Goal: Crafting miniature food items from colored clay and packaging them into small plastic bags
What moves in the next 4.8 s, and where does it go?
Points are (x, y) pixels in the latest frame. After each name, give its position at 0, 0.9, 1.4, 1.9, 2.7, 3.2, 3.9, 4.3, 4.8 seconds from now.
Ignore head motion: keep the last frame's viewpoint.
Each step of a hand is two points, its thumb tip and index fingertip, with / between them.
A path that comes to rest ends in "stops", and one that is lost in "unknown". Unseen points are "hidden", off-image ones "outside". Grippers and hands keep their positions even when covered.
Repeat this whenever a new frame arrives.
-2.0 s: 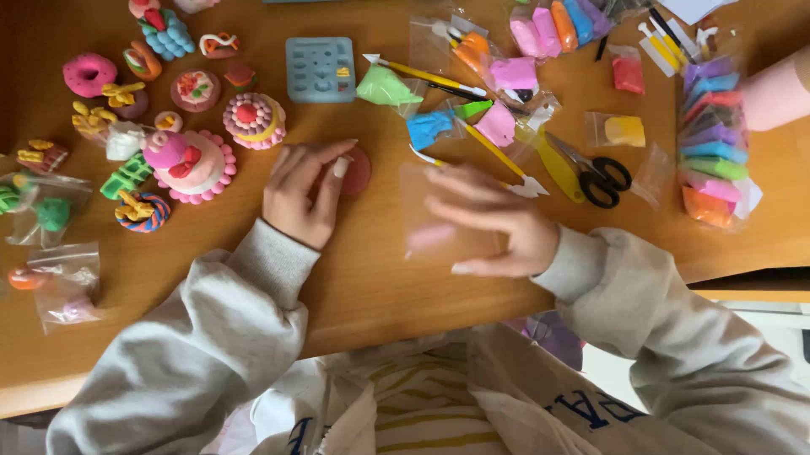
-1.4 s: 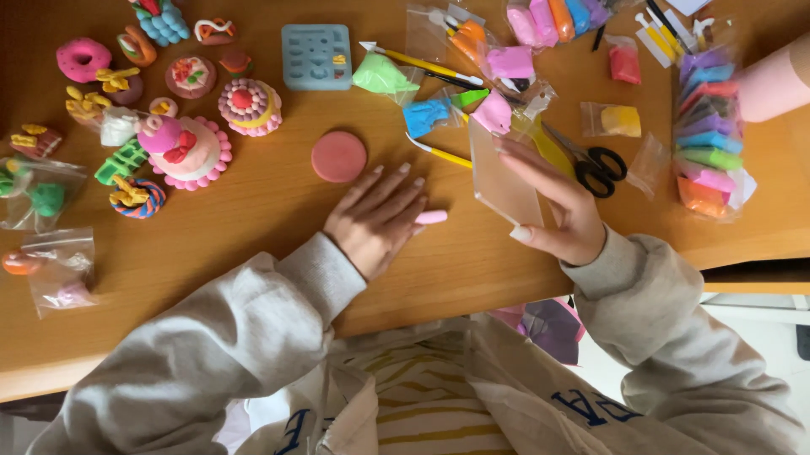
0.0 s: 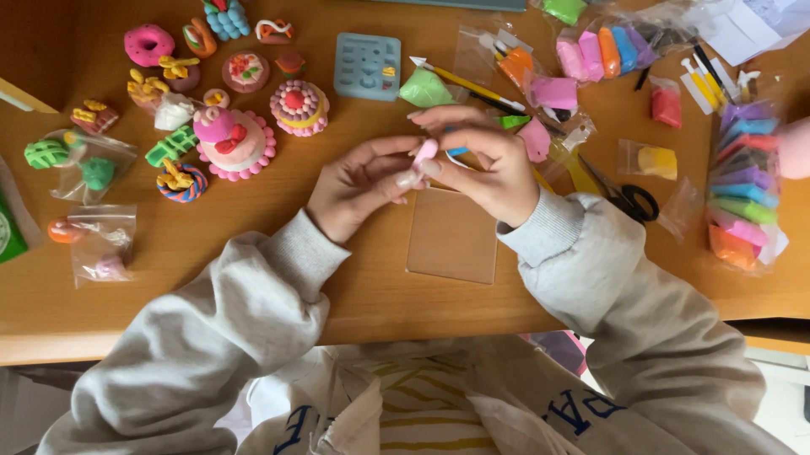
light pink clay roll: (424, 154) (351, 191) (353, 204) (383, 205) (412, 180) (392, 180) (414, 166) (412, 152) (408, 156)
yellow plastic spatula: (581, 176) (581, 176) (581, 176) (581, 176) (581, 176) (581, 176) (581, 176) (581, 176) (592, 194)
left hand: (417, 177)/(418, 140) (361, 197)/(354, 186) (357, 210)/(353, 201) (391, 211)/(387, 202) (433, 202)/(422, 180) (415, 188)/(406, 168) (403, 165)/(416, 163) (398, 158)/(418, 158) (406, 160)/(414, 171)
right hand: (418, 167)/(419, 149) (425, 167)/(417, 146) (394, 187)/(384, 170) (433, 213)/(424, 184) (448, 287)/(444, 205) (448, 269)/(441, 212) (523, 202)/(521, 186) (592, 184)/(602, 180) (576, 197)/(612, 194)

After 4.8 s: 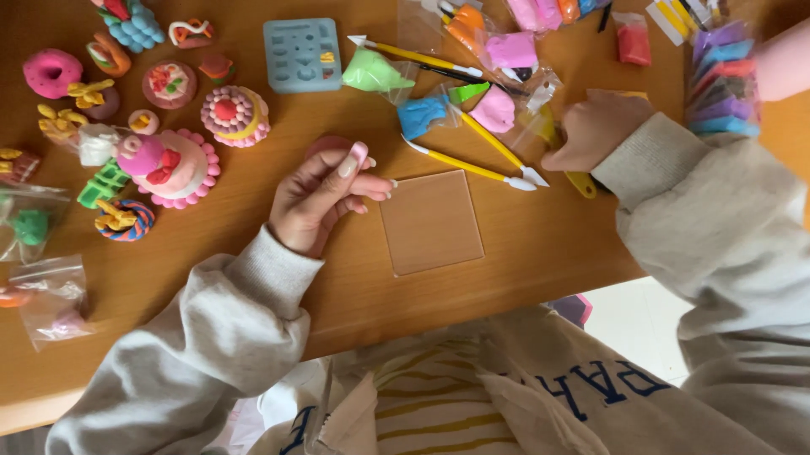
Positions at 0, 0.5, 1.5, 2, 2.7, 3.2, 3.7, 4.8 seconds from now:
light pink clay roll: (357, 154) (369, 152) (372, 154) (374, 155) (365, 151) (386, 169) (404, 160) (298, 142)
yellow plastic spatula: (566, 154) (564, 68) (394, 148) (405, 132) (506, 95) (512, 109) stops
left hand: (356, 158)/(369, 166) (365, 158)/(386, 162) (380, 173)/(396, 167) (376, 163)/(391, 161) (349, 141)/(389, 139) (375, 161)/(393, 175) (383, 175)/(408, 157) (313, 165)/(324, 139)
right hand: (550, 159)/(588, 148) (575, 86)/(610, 98) (423, 146)/(386, 129) (435, 141)/(402, 112) (510, 103)/(506, 60) (372, 158)/(366, 144) (383, 167)/(384, 163) (452, 44)/(445, 39)

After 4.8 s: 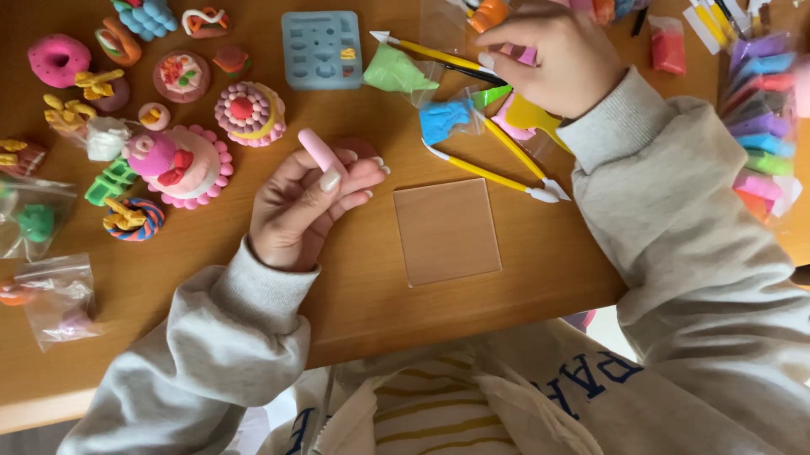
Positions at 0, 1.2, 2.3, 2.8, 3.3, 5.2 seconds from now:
light pink clay roll: (321, 154) (312, 146) (329, 153) (350, 170) (426, 219) (454, 200)
clear bag of sculpting tools: (482, 18) (482, 18) (507, 47) (590, 18) hidden (556, 75)
left hand: (337, 180)/(348, 151) (318, 168)/(335, 155) (336, 177)/(350, 165) (361, 195)/(368, 176) (430, 235)/(431, 218) (461, 220)/(463, 204)
right hand: (485, 52)/(479, 46) (473, 60)/(480, 53) (520, 89)/(559, 76) (637, 27)/(649, 39) unknown

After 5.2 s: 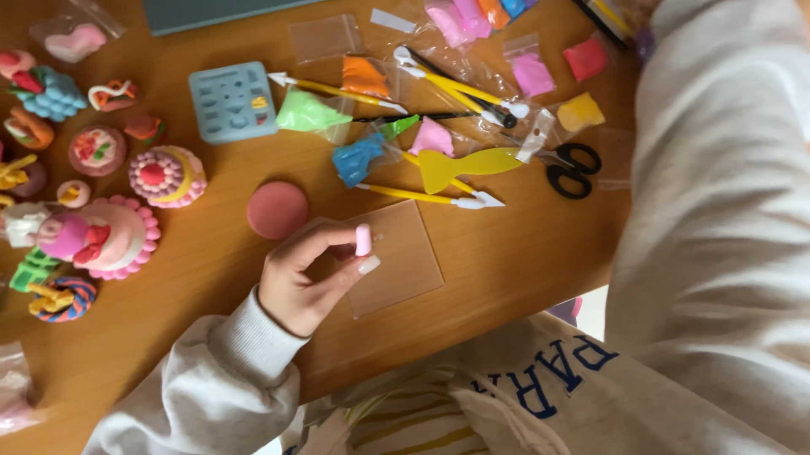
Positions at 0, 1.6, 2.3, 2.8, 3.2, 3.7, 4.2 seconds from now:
light pink clay roll: (363, 239) (327, 279) (366, 305) (371, 304) (368, 303) (339, 265) (251, 201)
yellow ball-tipped sculpting tool: hidden (283, 84) (214, 177) (224, 178) (222, 183) (228, 162) (240, 125)
left hand: (374, 256)/(372, 242) (338, 291)/(330, 275) (368, 304)/(373, 297) (370, 299)/(374, 295) (368, 303)/(374, 295) (339, 266)/(337, 256) (267, 212)/(255, 198)
right hand: (486, 18)/(497, 27) (407, 19)/(354, 35) (236, 189)/(245, 188) (244, 193)/(250, 186) (242, 197)/(249, 190) (240, 185)/(254, 180) (253, 110)/(266, 125)

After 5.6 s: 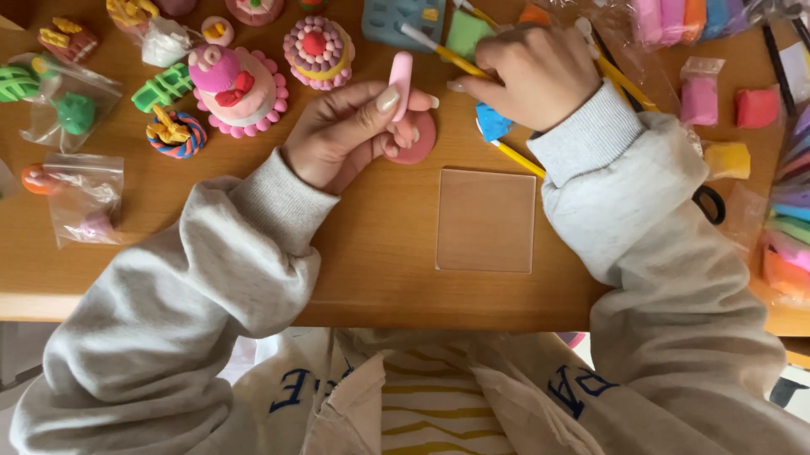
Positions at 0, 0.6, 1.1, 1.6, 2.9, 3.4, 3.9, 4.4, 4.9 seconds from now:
light pink clay roll: (400, 85) (461, 118) (471, 140) (447, 138) (487, 234) (495, 240) (481, 248) (474, 249) (474, 250)
yellow ball-tipped sculpting tool: (462, 63) (461, 73) (461, 73) (461, 73) (461, 73) (461, 73) (452, 25) (436, 61) (447, 66)
left hand: (393, 102)/(423, 103) (438, 100)/(453, 143) (446, 121)/(438, 164) (402, 66)/(502, 80) (484, 236)/(495, 229) (483, 236)/(483, 231) (471, 245)/(465, 238) (472, 246)/(459, 239) (471, 248)/(459, 241)
right hand: (455, 80)/(500, 76) (450, 123)/(454, 102) (451, 135)/(458, 120) (442, 133)/(434, 118) (604, 168)/(617, 154) (524, 104)/(531, 90) (470, 54)/(473, 38) (404, 76)/(414, 77) (411, 79)/(419, 81)

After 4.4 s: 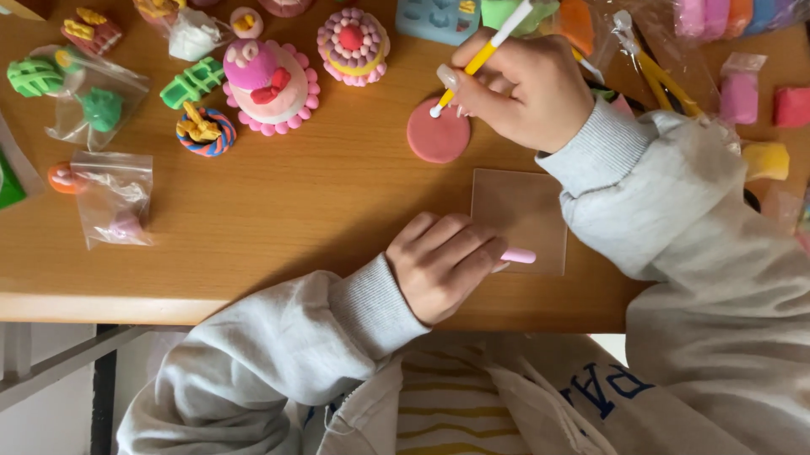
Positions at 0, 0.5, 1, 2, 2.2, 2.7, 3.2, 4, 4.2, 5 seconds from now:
light pink clay roll: (516, 255) (517, 256) (516, 255) (509, 252) (509, 252) (510, 256) (501, 206) (483, 141) (477, 110) (492, 138)
yellow ball-tipped sculpting tool: (480, 58) (490, 63) (477, 74) (507, 75) stops
left hand: (515, 253)/(500, 245) (514, 255)/(500, 247) (513, 254)/(501, 245) (498, 246)/(507, 239) (497, 247)/(505, 241) (498, 250)/(497, 242) (482, 217)/(493, 206) (462, 128)/(452, 111) (424, 97)/(451, 75) (485, 148)/(482, 133)
right hand: (444, 74)/(454, 75) (450, 77)/(458, 79) (443, 80)/(451, 85) (448, 151)/(427, 90) (445, 160)/(425, 88) (438, 182)/(410, 111) (530, 119)/(497, 105) (476, 137)/(484, 119) (483, 133)/(474, 110) (573, 92)/(582, 58)

